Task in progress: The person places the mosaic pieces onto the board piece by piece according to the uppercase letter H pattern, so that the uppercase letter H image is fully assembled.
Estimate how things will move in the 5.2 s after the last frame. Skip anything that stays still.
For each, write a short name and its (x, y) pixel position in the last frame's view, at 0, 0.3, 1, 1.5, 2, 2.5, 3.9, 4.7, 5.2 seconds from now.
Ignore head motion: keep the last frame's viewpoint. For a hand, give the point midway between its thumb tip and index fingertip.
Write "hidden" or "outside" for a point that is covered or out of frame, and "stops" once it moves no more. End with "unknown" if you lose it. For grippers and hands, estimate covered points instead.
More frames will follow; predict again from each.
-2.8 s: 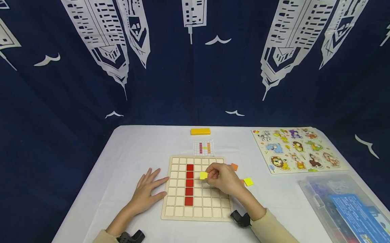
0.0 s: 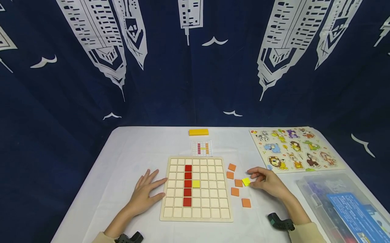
yellow square tile: (247, 182) (246, 182) (247, 182) (247, 180) (246, 173) (210, 174) (204, 184) stops
right hand: (252, 178) (252, 179) (252, 180) (252, 181) (252, 176) (217, 176) (211, 185) (231, 176) (256, 191)

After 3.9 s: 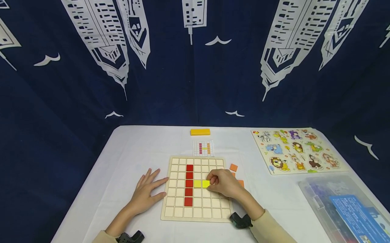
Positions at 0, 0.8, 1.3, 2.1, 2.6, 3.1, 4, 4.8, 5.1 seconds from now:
orange square tile: (248, 203) (248, 203) (248, 203) (248, 203) (248, 203) (248, 202) (227, 167) (214, 166) (213, 168)
right hand: (212, 185) (233, 177) (258, 192) (253, 201) (252, 203) (253, 204) (234, 170) (219, 169) (219, 170)

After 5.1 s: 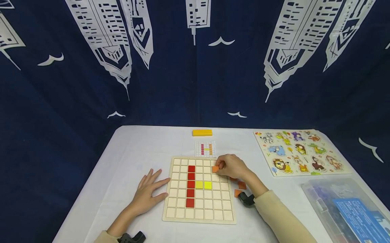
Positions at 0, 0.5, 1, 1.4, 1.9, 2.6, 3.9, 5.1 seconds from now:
orange square tile: (242, 186) (242, 186) (242, 186) (242, 186) (242, 186) (242, 185) (246, 177) (216, 176)
right hand: (221, 171) (225, 168) (248, 176) (251, 181) (248, 185) (248, 186) (252, 179) (223, 178)

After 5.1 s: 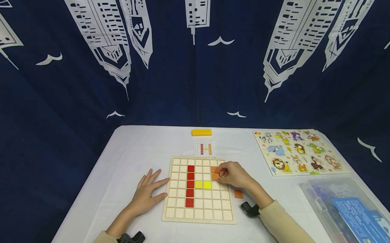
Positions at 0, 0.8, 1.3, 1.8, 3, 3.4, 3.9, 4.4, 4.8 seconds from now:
orange square tile: (235, 168) (235, 168) (235, 168) (236, 169) (238, 168) (248, 166) (223, 170) (217, 180) (217, 184)
right hand: (222, 178) (243, 164) (241, 169) (241, 170) (245, 170) (254, 168) (231, 172) (224, 183) (223, 186)

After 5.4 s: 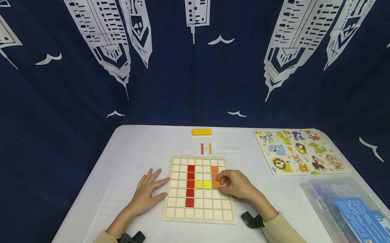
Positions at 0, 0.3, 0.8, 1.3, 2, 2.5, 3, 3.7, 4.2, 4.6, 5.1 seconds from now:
orange square tile: (233, 176) (233, 176) (233, 176) (233, 176) (233, 176) (233, 176) (241, 170) (219, 190) (217, 193) stops
right hand: (223, 186) (223, 186) (242, 166) (240, 175) (240, 177) (240, 178) (247, 173) (226, 192) (224, 196) (226, 193) (242, 183)

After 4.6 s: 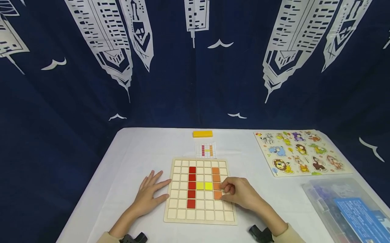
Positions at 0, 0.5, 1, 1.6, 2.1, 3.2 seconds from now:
right hand: (226, 194) (243, 183) (250, 187) (247, 193) stops

